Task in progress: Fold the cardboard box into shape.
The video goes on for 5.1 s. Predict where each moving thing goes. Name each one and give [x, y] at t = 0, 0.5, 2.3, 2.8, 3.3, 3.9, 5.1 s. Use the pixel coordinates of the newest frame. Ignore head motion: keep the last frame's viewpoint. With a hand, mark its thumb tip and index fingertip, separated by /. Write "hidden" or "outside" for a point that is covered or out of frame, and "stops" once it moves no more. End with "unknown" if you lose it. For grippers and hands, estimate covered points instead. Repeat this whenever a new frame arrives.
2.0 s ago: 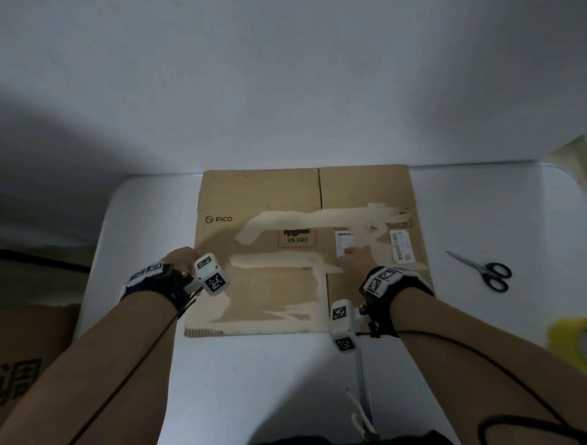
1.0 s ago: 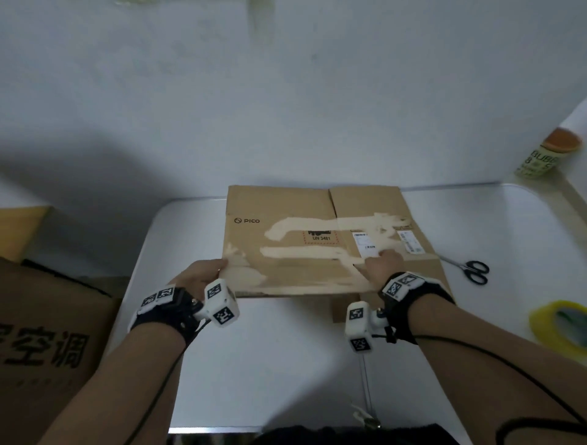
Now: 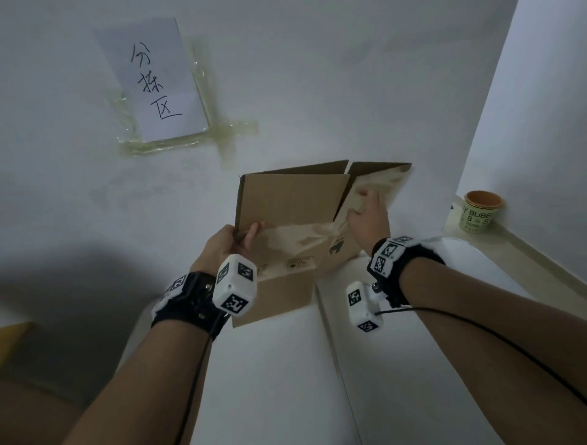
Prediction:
brown cardboard box: [307, 239] [297, 251] [252, 278] [284, 267] [317, 261] [333, 273] [326, 298]
left hand: [240, 226]/[253, 224] [229, 265]/[241, 260] [181, 296]/[191, 294] [230, 289]/[232, 290] [299, 287]/[305, 291] [251, 289]/[247, 273] [280, 313]/[278, 312]
right hand: [354, 209]/[359, 191] [293, 209]/[307, 206] [327, 200]/[335, 212] [350, 247]/[354, 246] [379, 231]/[386, 220] [386, 243]/[393, 232] [370, 263]/[380, 270]

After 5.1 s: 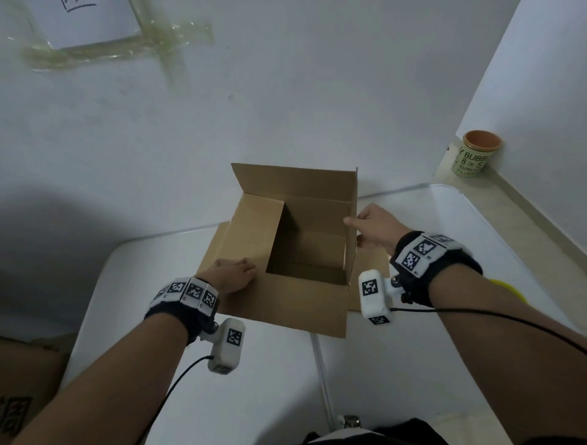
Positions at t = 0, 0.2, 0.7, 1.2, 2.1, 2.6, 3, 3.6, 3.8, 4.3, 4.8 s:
left hand: [247, 267]/[247, 264] [249, 270]/[250, 266] [253, 270]/[248, 265] [242, 279]/[244, 264] [242, 280]/[246, 265] [188, 258]/[202, 260] [223, 240]/[214, 243] [239, 256]/[241, 250] [240, 258]/[239, 246] [244, 268]/[233, 245] [252, 251]/[248, 233]
right hand: [346, 217]/[356, 225] [341, 231]/[345, 233] [338, 180]/[345, 180] [345, 182]/[353, 165] [345, 264]/[318, 262] [351, 237]/[332, 251] [360, 232]/[347, 247] [329, 185]/[341, 162] [320, 199]/[325, 212] [321, 258]/[329, 227] [327, 261]/[334, 231]

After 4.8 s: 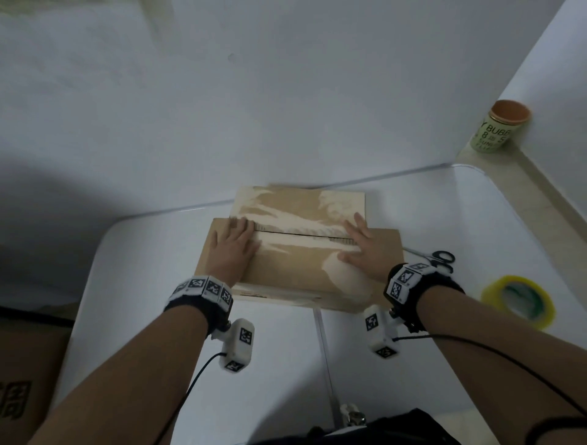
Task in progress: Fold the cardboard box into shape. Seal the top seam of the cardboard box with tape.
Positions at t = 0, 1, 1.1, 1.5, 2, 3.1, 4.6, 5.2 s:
brown cardboard box: [298, 248] [310, 232] [315, 230] [306, 232] [309, 245] [288, 247] stops
yellow tape roll: [518, 302] [523, 300] [522, 300] [495, 268] [355, 209] [269, 217] [269, 222] [260, 217]
left hand: [256, 239]/[251, 218] [339, 246]/[340, 223] [337, 254]/[335, 234] [342, 231]/[343, 207] [319, 244]/[319, 228] [251, 236]/[253, 225] [242, 202]/[249, 204] [236, 205]/[242, 213]
right hand: [338, 253]/[346, 219] [490, 308]/[500, 306] [497, 312]/[503, 305] [489, 274]/[491, 272] [359, 187]/[358, 206] [256, 186]/[273, 207] [254, 193]/[266, 203] [248, 197]/[254, 200]

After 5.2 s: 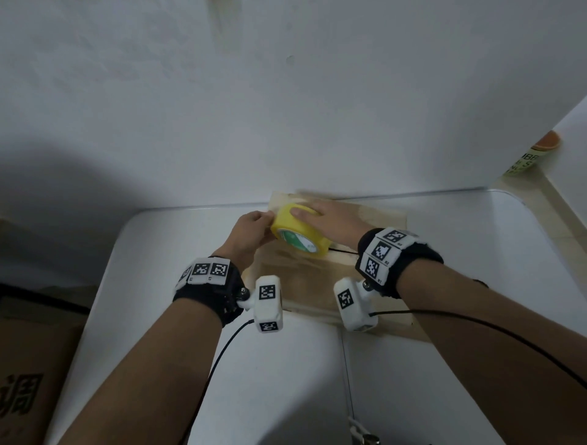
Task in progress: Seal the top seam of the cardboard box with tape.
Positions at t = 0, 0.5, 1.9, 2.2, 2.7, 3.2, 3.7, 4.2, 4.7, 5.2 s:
brown cardboard box: [326, 264] [328, 262] [311, 264] [307, 262] [313, 263] [309, 263] [308, 266] [317, 268] [333, 269] [339, 270]
yellow tape roll: [301, 230] [315, 235] [293, 236] [288, 236] [286, 234] [285, 234] [289, 237] [289, 231] [335, 243] [349, 253]
left hand: [273, 214]/[278, 222] [273, 219]/[276, 230] [231, 219]/[235, 227] [244, 232]/[242, 237] [259, 241]/[264, 244] [246, 236]/[252, 233] [250, 230]/[273, 249] [274, 258]/[262, 228] [280, 254]/[268, 226] [301, 265]/[290, 238]
right hand: [293, 209]/[294, 211] [295, 212]/[308, 217] [270, 220]/[293, 214] [268, 218]/[293, 214] [265, 218]/[290, 213] [266, 217]/[290, 213] [268, 218]/[292, 212] [278, 200]/[292, 208] [313, 219]/[325, 233] [321, 226]/[330, 229]

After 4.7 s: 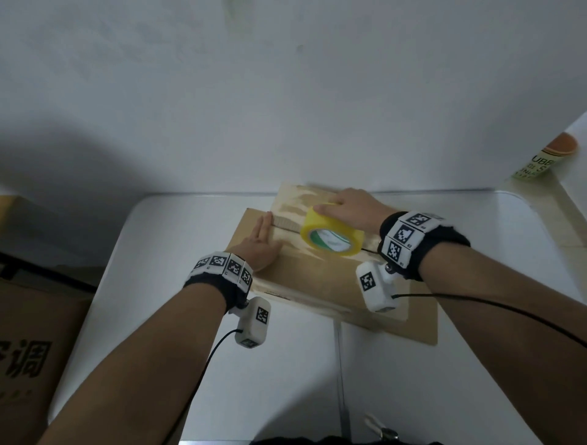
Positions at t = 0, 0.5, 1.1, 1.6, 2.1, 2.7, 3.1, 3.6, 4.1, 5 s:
brown cardboard box: [330, 259] [337, 260] [342, 264] [348, 276] [358, 292] [349, 290] [352, 294] [349, 293] [347, 291] [352, 301]
yellow tape roll: [332, 230] [345, 241] [353, 241] [353, 241] [353, 241] [353, 241] [353, 241] [346, 231] [362, 262] [413, 380]
left hand: [280, 242]/[270, 214] [299, 253]/[291, 227] [301, 253]/[291, 240] [304, 246]/[309, 234] [317, 257]/[299, 239] [362, 347]/[344, 271] [362, 357]/[345, 275] unknown
right hand: [313, 207]/[324, 222] [320, 215]/[330, 219] [400, 233]/[401, 209] [410, 276]/[422, 243] [410, 317]/[442, 290] [404, 328]/[419, 307] [415, 281]/[431, 276] [346, 220]/[348, 228] [362, 241]/[362, 237] [401, 329]/[415, 337]

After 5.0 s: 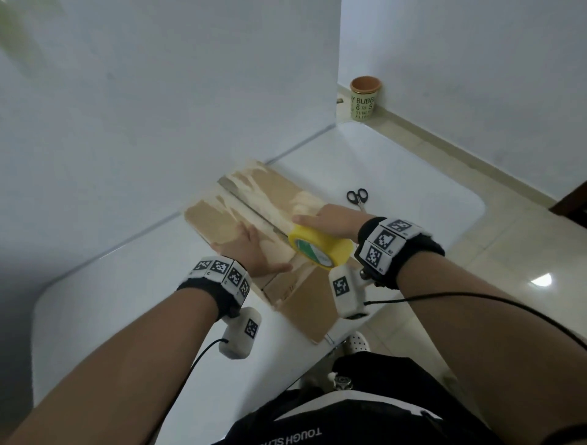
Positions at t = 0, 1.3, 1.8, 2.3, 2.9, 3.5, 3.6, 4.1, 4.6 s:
brown cardboard box: [266, 234] [265, 229] [264, 225] [262, 220] [266, 223] [270, 220] [270, 217] [272, 215] [270, 212]
yellow tape roll: [320, 243] [334, 280] [325, 279] [332, 284] [336, 287] [328, 280] stops
black-handled scissors: [360, 203] [360, 203] [360, 203] [360, 203] [360, 203] [360, 203] [360, 203] [359, 201] [362, 216]
left hand: [294, 265]/[250, 225] [296, 263]/[252, 221] [254, 202]/[236, 188] [313, 247]/[304, 220] [308, 249]/[305, 220] [316, 244]/[312, 207] [320, 213]/[308, 201] [303, 200]/[296, 203] [302, 200]/[295, 202]
right hand: [294, 217]/[316, 225] [311, 259]/[329, 257] [305, 257]/[319, 262] [299, 260]/[317, 268] [322, 271]/[345, 283] [347, 232]/[351, 247] [364, 219]/[365, 228] [361, 203]/[349, 202] [370, 215]/[370, 210]

